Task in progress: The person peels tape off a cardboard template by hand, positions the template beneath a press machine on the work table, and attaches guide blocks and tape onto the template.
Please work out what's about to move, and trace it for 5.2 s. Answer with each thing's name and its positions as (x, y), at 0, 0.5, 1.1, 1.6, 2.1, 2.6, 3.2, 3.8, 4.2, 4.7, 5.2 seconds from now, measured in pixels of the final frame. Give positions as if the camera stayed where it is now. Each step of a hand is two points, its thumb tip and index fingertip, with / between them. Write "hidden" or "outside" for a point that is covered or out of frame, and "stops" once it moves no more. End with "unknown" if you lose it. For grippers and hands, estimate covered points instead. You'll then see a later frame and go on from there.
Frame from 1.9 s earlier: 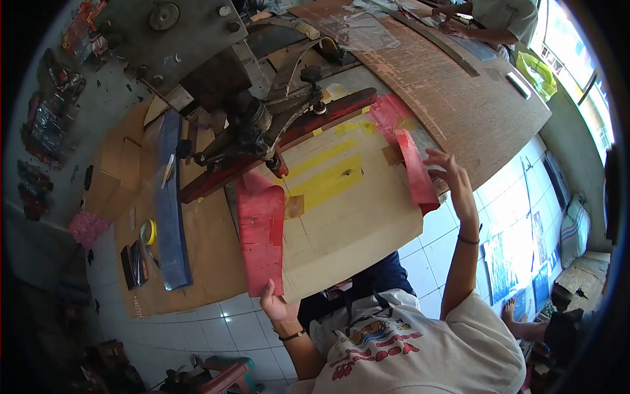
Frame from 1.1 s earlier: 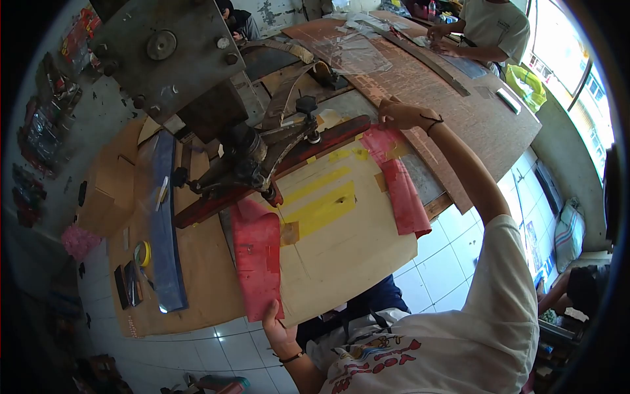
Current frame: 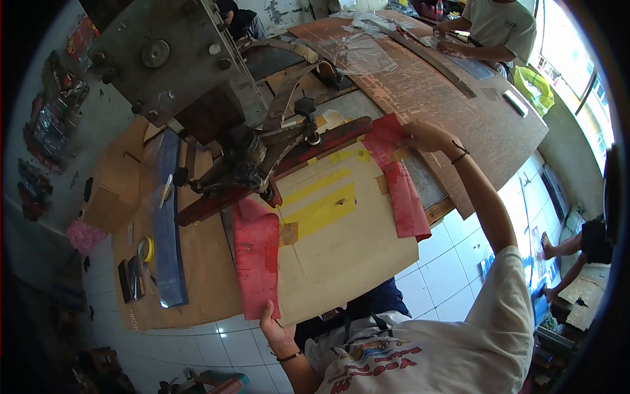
left hand: (265, 302)/(272, 283) (266, 302)/(270, 283) (268, 300)/(271, 286) (270, 301)/(277, 290) (272, 305)/(269, 290) (274, 307)/(265, 292) (269, 305)/(274, 314) (272, 320)/(280, 322) (273, 331)/(283, 337) (274, 327)/(280, 340) (276, 328)/(289, 331)
right hand: (400, 143)/(404, 137) (398, 143)/(405, 140) (393, 134)/(396, 135) (395, 137)/(391, 140) (336, 108)/(347, 119) (329, 121)/(332, 115) (327, 126)/(332, 116) (334, 125)/(342, 119) (338, 127)/(345, 120) (312, 113)/(329, 116) (305, 122)/(318, 118)

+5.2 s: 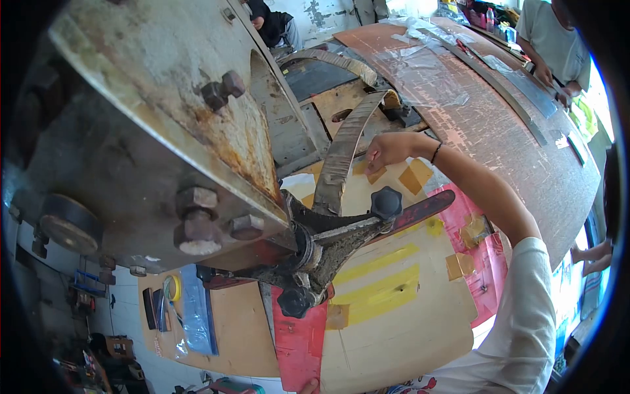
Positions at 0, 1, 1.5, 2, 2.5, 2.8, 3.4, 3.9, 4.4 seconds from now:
cardboard template with red flaps and yellow tape: (384, 288) (386, 285) (389, 286) (399, 318) (391, 341) (387, 346) (390, 356) (388, 360) (390, 364)
left hand: (306, 377)/(318, 381) (314, 375)/(326, 372) (311, 380)/(325, 381) outside/(322, 387) outside outside/(308, 391) outside/(328, 390) outside/(323, 384) outside/(330, 386)
right hand: (365, 174)/(381, 168) (329, 174)/(333, 167) (349, 184)/(345, 173) (411, 196)/(403, 190) (437, 212)/(436, 214) (448, 268)/(446, 251) (470, 310)/(466, 290) (476, 316)/(477, 302) (480, 327)/(480, 316)

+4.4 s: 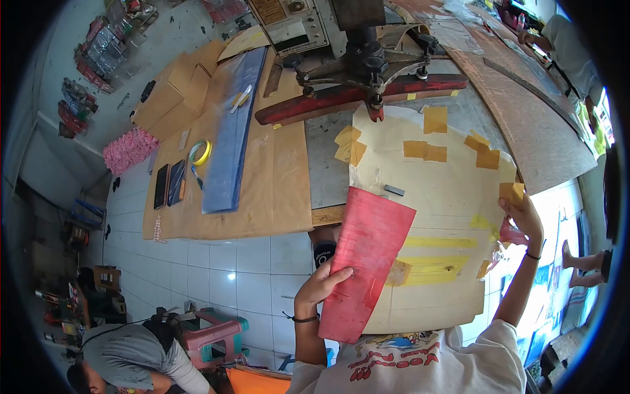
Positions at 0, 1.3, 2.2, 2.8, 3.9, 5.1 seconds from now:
cardboard template with red flaps and yellow tape: (425, 227) (341, 209) (261, 209) (234, 191) (245, 184) (243, 178)
thin metal strip with tan tape: (241, 99) (241, 99) (241, 99) (241, 99) (244, 80) (363, 179)
left hand: (351, 270)/(357, 260) (281, 287)/(283, 274) (193, 273)/(194, 263) (176, 242)/(169, 224) (181, 218)/(175, 203) (351, 188)/(338, 167)
right hand: (502, 202)/(500, 197) (401, 129)/(401, 115) (275, 111)/(281, 104) (241, 141)/(234, 124) (227, 82)/(230, 81) (380, 183)/(380, 173)

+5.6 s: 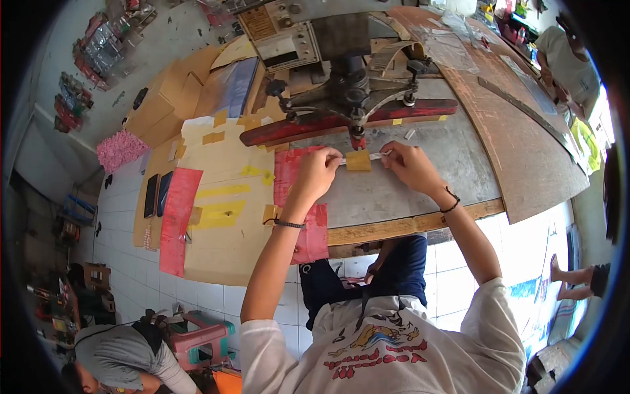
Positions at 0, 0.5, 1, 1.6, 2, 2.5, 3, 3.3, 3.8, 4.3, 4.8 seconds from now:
thin metal strip with tan tape: (359, 160) (364, 156) (370, 155) (368, 154) (368, 154) (367, 151) (366, 148) (366, 141) (370, 135) stops
left hand: (341, 159)/(340, 157) (357, 168)/(351, 152) (361, 168)/(360, 164) (357, 157)/(353, 159) (352, 154)/(350, 159) (346, 151)/(340, 154) (347, 158)/(347, 153) (339, 146)/(340, 140) (345, 150)/(343, 145) (347, 159)/(343, 150) (350, 161)/(344, 139)
right hand: (385, 163)/(385, 154) (387, 156)/(387, 149) (392, 150)/(390, 146) (383, 153)/(382, 149) (386, 151)/(386, 151) (389, 147)/(393, 143) (391, 151)/(390, 145) (387, 152)/(387, 141) stops

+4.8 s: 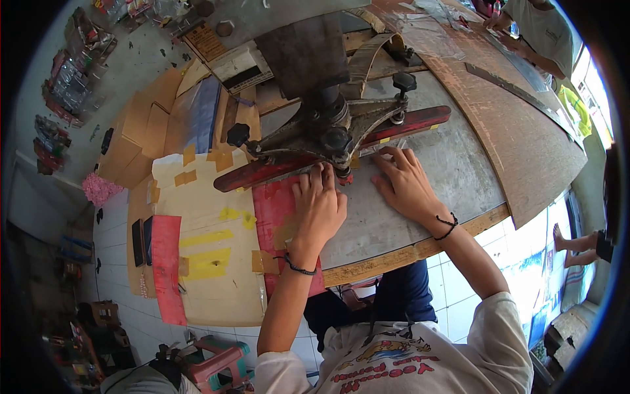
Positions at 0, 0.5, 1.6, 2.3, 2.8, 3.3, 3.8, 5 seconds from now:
left hand: (337, 192)/(326, 166) (341, 193)/(330, 170) (345, 194)/(335, 174) (341, 194)/(332, 172) (341, 194)/(333, 172) (340, 195)/(332, 171) (340, 196)/(338, 180) (340, 195)/(339, 177)

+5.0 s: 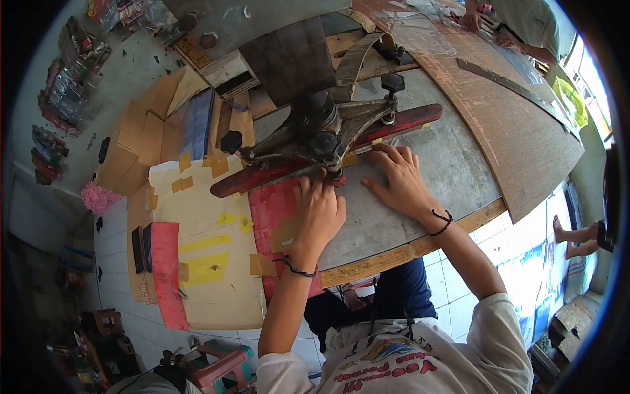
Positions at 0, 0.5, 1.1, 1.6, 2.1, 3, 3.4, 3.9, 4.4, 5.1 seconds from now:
left hand: (334, 196)/(332, 179) (335, 196)/(334, 180) (334, 198)/(334, 181) (336, 198)/(334, 183) (337, 198)/(335, 186) (325, 189)/(315, 169) stops

